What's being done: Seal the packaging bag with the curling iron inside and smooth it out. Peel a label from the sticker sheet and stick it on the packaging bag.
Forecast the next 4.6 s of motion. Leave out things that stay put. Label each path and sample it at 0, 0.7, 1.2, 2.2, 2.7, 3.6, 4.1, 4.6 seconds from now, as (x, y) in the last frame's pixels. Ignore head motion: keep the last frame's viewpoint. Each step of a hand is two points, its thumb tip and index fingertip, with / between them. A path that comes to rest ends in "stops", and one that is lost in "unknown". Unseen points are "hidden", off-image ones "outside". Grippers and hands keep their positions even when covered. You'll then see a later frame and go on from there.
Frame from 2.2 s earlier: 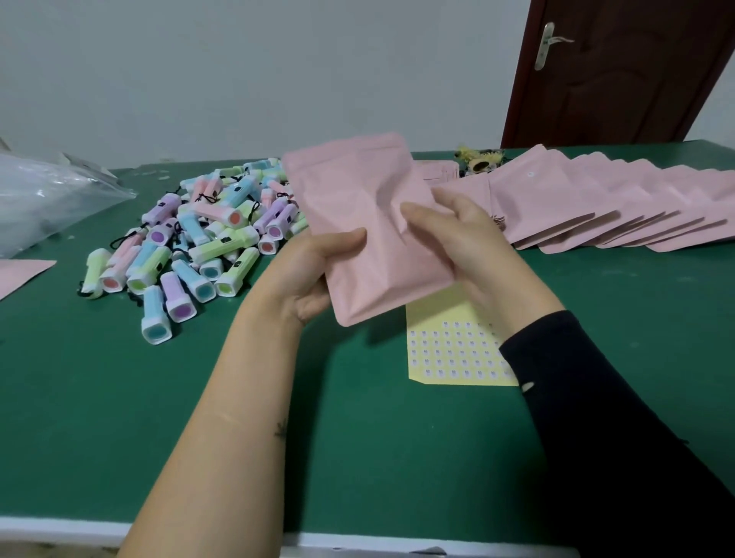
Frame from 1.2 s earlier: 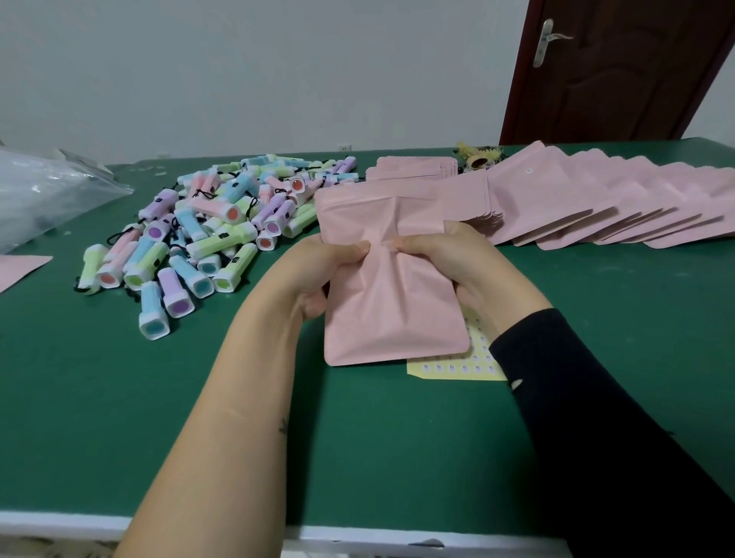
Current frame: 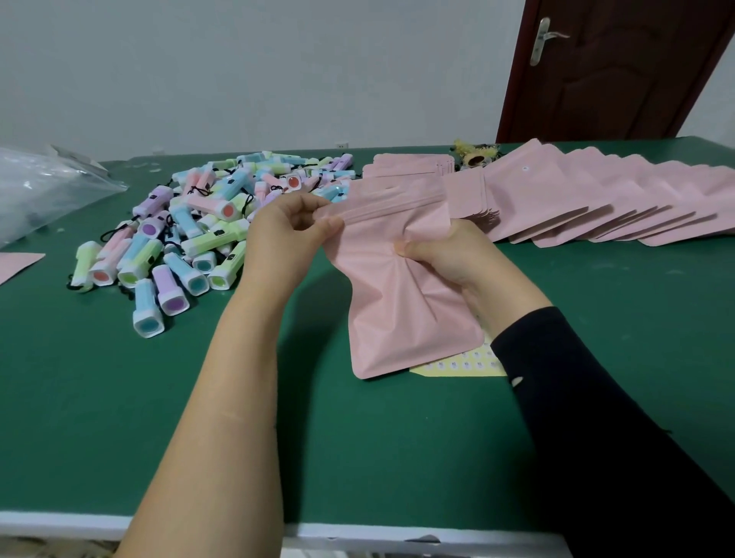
filled pink packaging bag: (402, 280) (406, 304) (401, 323) (394, 322) (400, 291) (384, 241) (335, 273) (320, 268)
yellow sticker sheet: (471, 361) (471, 361) (471, 361) (471, 361) (471, 361) (471, 361) (471, 361) (481, 302)
left hand: (338, 220)/(334, 211) (367, 232)/(364, 236) (384, 223)/(378, 242) (380, 220)/(379, 235) (329, 221)/(317, 247) (360, 231)/(364, 222) (309, 243)/(273, 220) (429, 310)/(428, 289)
right hand: (395, 246)/(400, 234) (383, 270)/(388, 254) (377, 288)/(376, 272) (390, 218)/(390, 226) (437, 193)/(431, 197) (390, 236)/(398, 235) (434, 324)/(418, 284) (452, 297)/(431, 280)

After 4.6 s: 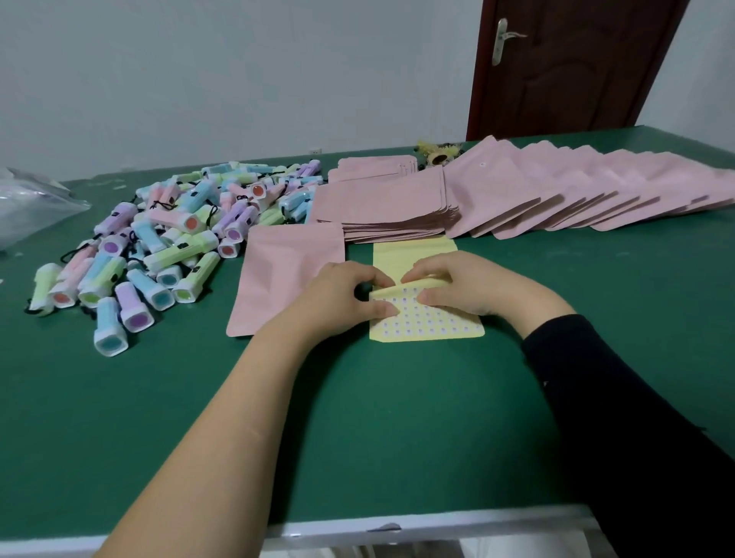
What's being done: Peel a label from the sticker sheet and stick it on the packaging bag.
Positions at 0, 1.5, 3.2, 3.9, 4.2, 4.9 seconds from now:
filled pink packaging bag: (285, 274) (300, 277) (319, 235) (316, 275) (319, 276) (321, 249)
yellow sticker sheet: (421, 295) (405, 312) stops
small round label: hidden hidden (384, 207) (350, 240) (350, 238) (337, 204)
left hand: (394, 308)/(393, 287) (271, 260)/(239, 260) (255, 197)/(311, 199) (286, 222)/(308, 220) (289, 222)/(311, 218) (272, 213)/(302, 210)
right hand: (416, 294)/(396, 278) (404, 260)/(399, 262) (382, 211)/(378, 209) (356, 233)/(351, 242) (357, 229)/(350, 236) (330, 247)/(336, 245)

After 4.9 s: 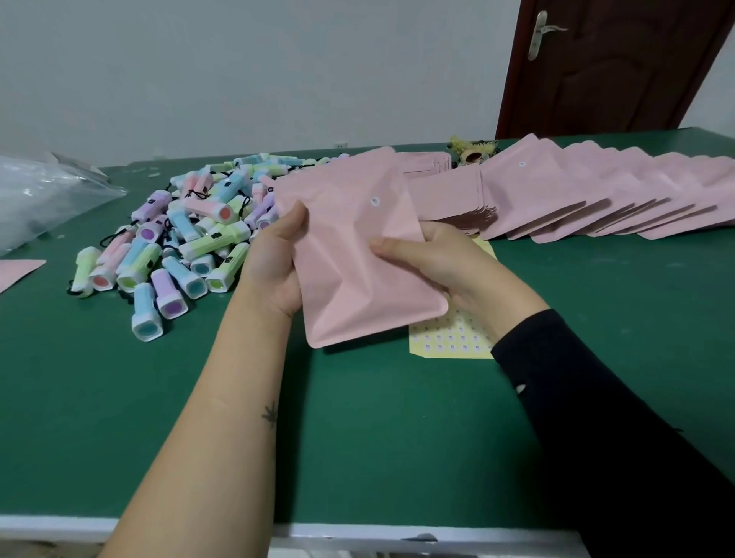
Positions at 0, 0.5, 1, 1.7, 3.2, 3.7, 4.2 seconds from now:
filled pink packaging bag: (358, 245) (326, 232) (333, 227) (370, 202) (547, 162) (523, 167) (515, 176)
small round label: (376, 200) (321, 184) (325, 185) (366, 162) hidden (521, 134) (514, 146)
stack of flat pink bags: (446, 198) (446, 198) (446, 198) (446, 198) (401, 203) (385, 202) (387, 201)
left hand: (308, 207)/(337, 205) (271, 217)/(291, 208) (273, 211)/(296, 205) (389, 218)/(397, 215) (485, 221)/(483, 208) (462, 222)/(462, 213) (475, 220)/(466, 211)
right hand: (368, 243)/(372, 242) (365, 242)/(370, 241) (377, 241)/(378, 245) (414, 233)/(421, 226) (533, 176)/(537, 177) (512, 193)/(517, 195) (515, 205)/(519, 208)

